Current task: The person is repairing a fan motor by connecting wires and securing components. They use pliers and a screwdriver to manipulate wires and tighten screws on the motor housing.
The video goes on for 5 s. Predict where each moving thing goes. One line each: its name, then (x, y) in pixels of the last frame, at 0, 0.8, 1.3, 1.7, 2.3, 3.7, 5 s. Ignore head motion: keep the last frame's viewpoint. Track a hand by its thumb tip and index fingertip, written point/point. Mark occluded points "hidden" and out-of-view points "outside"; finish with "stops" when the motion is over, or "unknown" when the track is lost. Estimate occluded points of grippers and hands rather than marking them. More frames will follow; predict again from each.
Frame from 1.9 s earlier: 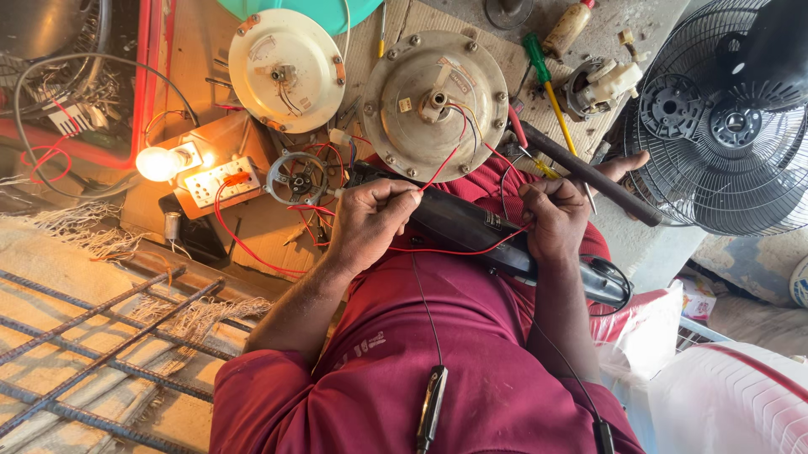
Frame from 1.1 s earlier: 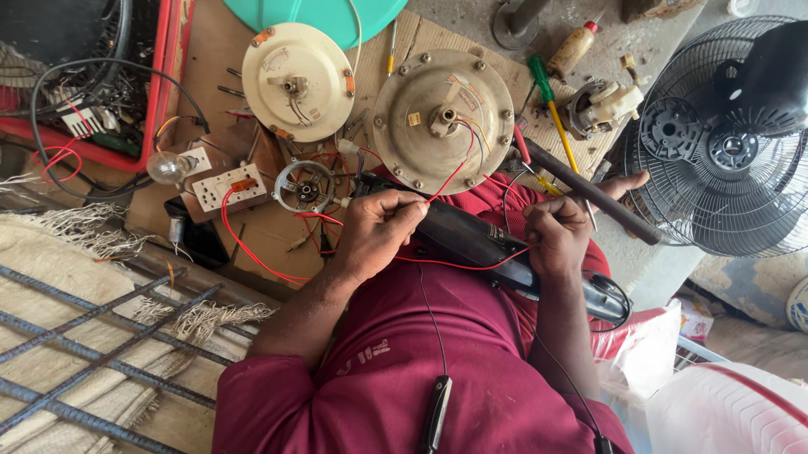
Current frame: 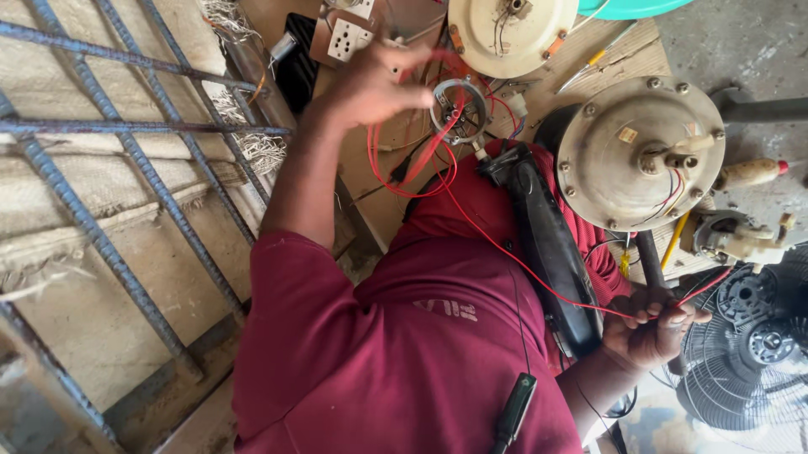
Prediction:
grey-beige bolted fan motor: (641, 154) (642, 171) (678, 152) (678, 152) (678, 152) (678, 152) (722, 178)
silver capacitor with white leads: (283, 47) (283, 47) (283, 47) (283, 47) (283, 47) (287, 91) (729, 298)
red test lead with probe: (524, 269) (525, 242) stops
red test lead with probe: (391, 187) (398, 147) stops
left hand: (421, 84)/(415, 51) (557, 198)/(581, 135) (534, 110)/(532, 73) (526, 114)/(523, 90) (532, 124)/(533, 102) (289, 136)/(280, 134) (651, 205)/(707, 144)
right hand: (681, 322)/(688, 319) (643, 196)/(673, 157) (801, 307)/(789, 295) (705, 276)/(678, 276) (637, 248)/(623, 245) (629, 263)/(628, 264) (763, 302)/(740, 269)

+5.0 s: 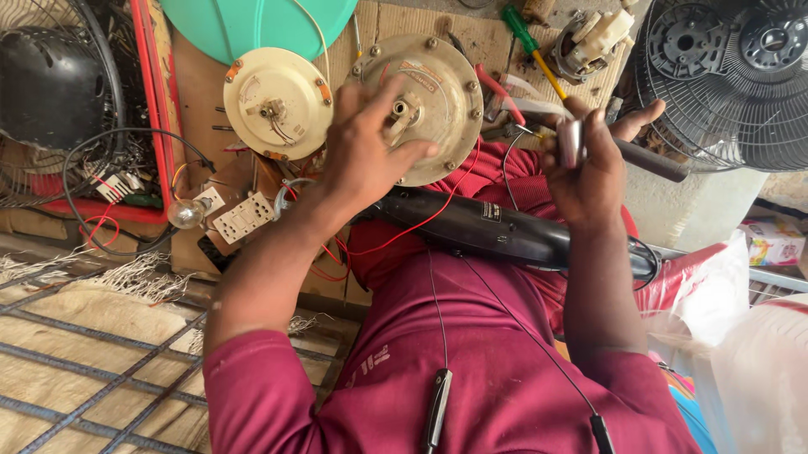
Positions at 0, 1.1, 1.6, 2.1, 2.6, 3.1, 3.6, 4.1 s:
grey-beige bolted fan motor: (412, 110) (408, 115) (345, 96) (302, 6) outside outside outside outside
silver capacitor with white leads: (569, 143) (484, 147) (526, 101) hidden hidden hidden hidden hidden
left hand: (427, 150)/(401, 84) (416, 126)/(407, 95) (327, 103)/(311, 85) (319, 8)/outside outside outside (300, 104)/(264, 90) (279, 119)/(256, 106)
right hand: (603, 115)/(569, 104) (482, 110)/(469, 119) (487, 110)/(501, 94) (376, 121)/(377, 92) (378, 120)/(375, 95) (368, 128)/(362, 100) (398, 114)/(395, 96) (394, 99)/(395, 81)

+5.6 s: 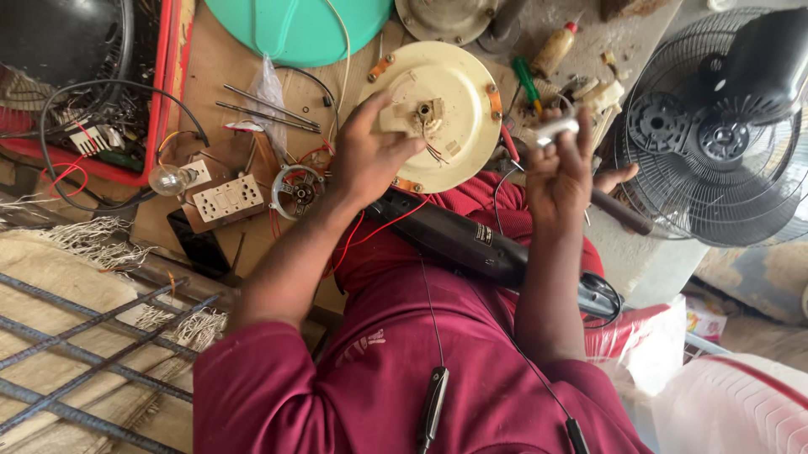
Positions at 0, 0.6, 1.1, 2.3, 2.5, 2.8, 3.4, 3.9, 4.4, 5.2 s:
cream fan motor with orange tabs: (429, 116) (384, 109) stops
silver capacitor with white leads: (554, 131) (450, 222) (417, 219) (378, 120) (377, 120) (379, 120) (392, 101) (382, 115) (370, 101) (363, 95)
left hand: (414, 136)/(393, 98) (449, 236)/(448, 220) (403, 222)/(409, 203) (396, 137)/(382, 111) (385, 144)/(376, 111) (396, 141)/(385, 104) (407, 130)/(398, 122) (368, 157)/(367, 154) (344, 142)/(343, 134) (417, 130)/(417, 123)
right hand: (568, 132)/(581, 107) (458, 251)/(452, 221) (459, 236)/(465, 204) (414, 129)/(419, 100) (419, 129)/(419, 100) (421, 125)/(425, 98) (422, 139)/(424, 112) (431, 134)/(437, 102) (413, 137)/(415, 149) (446, 131)/(448, 135)

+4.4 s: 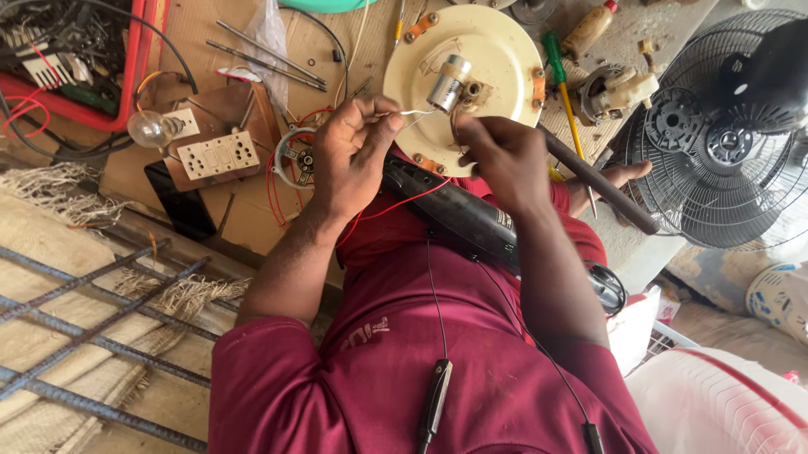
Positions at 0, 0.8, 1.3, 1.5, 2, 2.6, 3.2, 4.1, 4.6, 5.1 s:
left hand: (395, 120)/(394, 110) (475, 117)/(474, 109) (481, 115)/(483, 106) (475, 112)/(479, 102) (474, 117)/(477, 109) (479, 122)/(477, 111) (487, 127)/(493, 121) (480, 133)/(486, 124) stops
right hand: (465, 124)/(461, 135) (501, 122)/(499, 126) (498, 136)/(496, 144) (499, 146)/(490, 157) (584, 139)/(573, 149) (494, 125)/(499, 120) (493, 121)/(510, 143) (479, 136)/(489, 132) (605, 179)/(698, 110) (531, 124)/(552, 84)

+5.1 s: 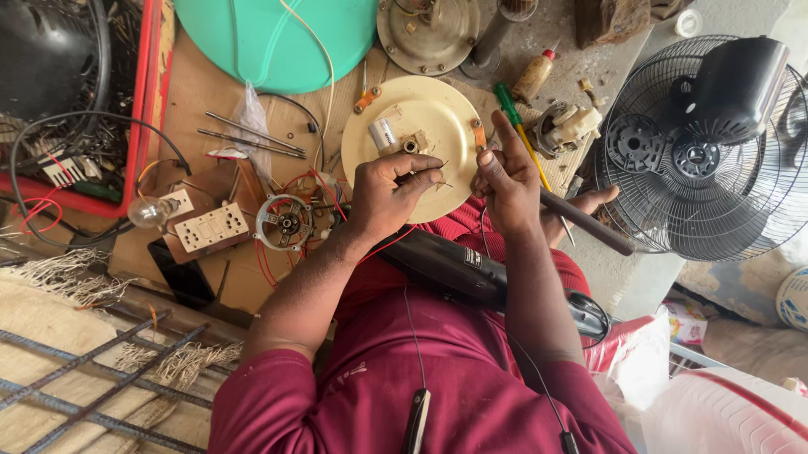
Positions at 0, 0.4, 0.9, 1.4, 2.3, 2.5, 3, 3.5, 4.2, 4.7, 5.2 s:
left hand: (439, 174)/(440, 161) (439, 178)/(438, 167) (437, 178)/(436, 165) (424, 174)/(421, 165) (424, 187)/(427, 176) (425, 178)/(425, 168) (424, 173)/(426, 163) (430, 173)/(433, 165) (441, 170)/(444, 166) (457, 174)/(461, 170) (458, 174)/(451, 163)
right hand: (483, 157)/(499, 118) (563, 171)/(584, 123) (451, 179)/(453, 167) (450, 187)/(456, 182) (445, 200)/(446, 195) (448, 199)/(462, 186) (445, 193)/(450, 176) (452, 173)/(449, 166) (462, 166)/(455, 158) (469, 179)/(484, 169) (489, 176)/(493, 167)

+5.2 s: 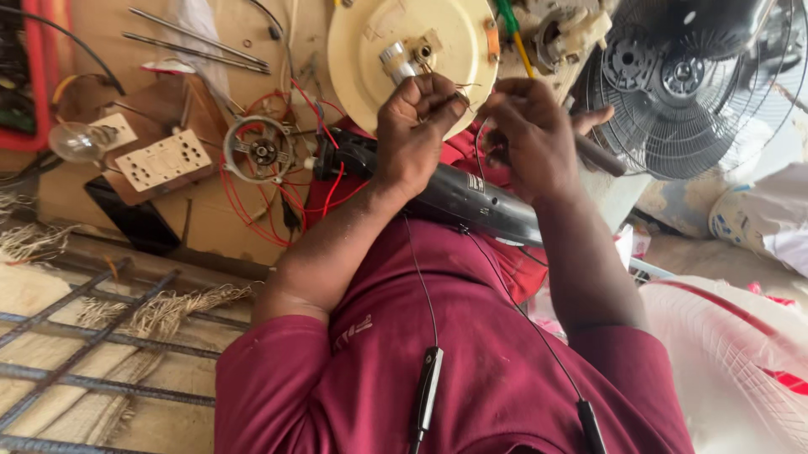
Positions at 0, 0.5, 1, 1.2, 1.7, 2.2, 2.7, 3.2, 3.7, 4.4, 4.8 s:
left hand: (462, 109)/(453, 96) (463, 106)/(456, 87) (459, 106)/(452, 89) (462, 106)/(454, 89) (464, 105)/(455, 87) (464, 106)/(457, 89) (465, 106)/(458, 86) (457, 103)/(465, 87) (450, 104)/(452, 95) (365, 123)/(352, 107) (378, 148)/(392, 134)
right hand: (497, 110)/(501, 100) (470, 116)/(475, 105) (485, 117)/(479, 113) (476, 124)/(488, 109) (474, 117)/(473, 113) (488, 109)/(479, 117) (501, 104)/(491, 129) (474, 94)/(480, 96) (470, 88)/(470, 107) (465, 122)/(468, 108) (435, 125)/(445, 128)

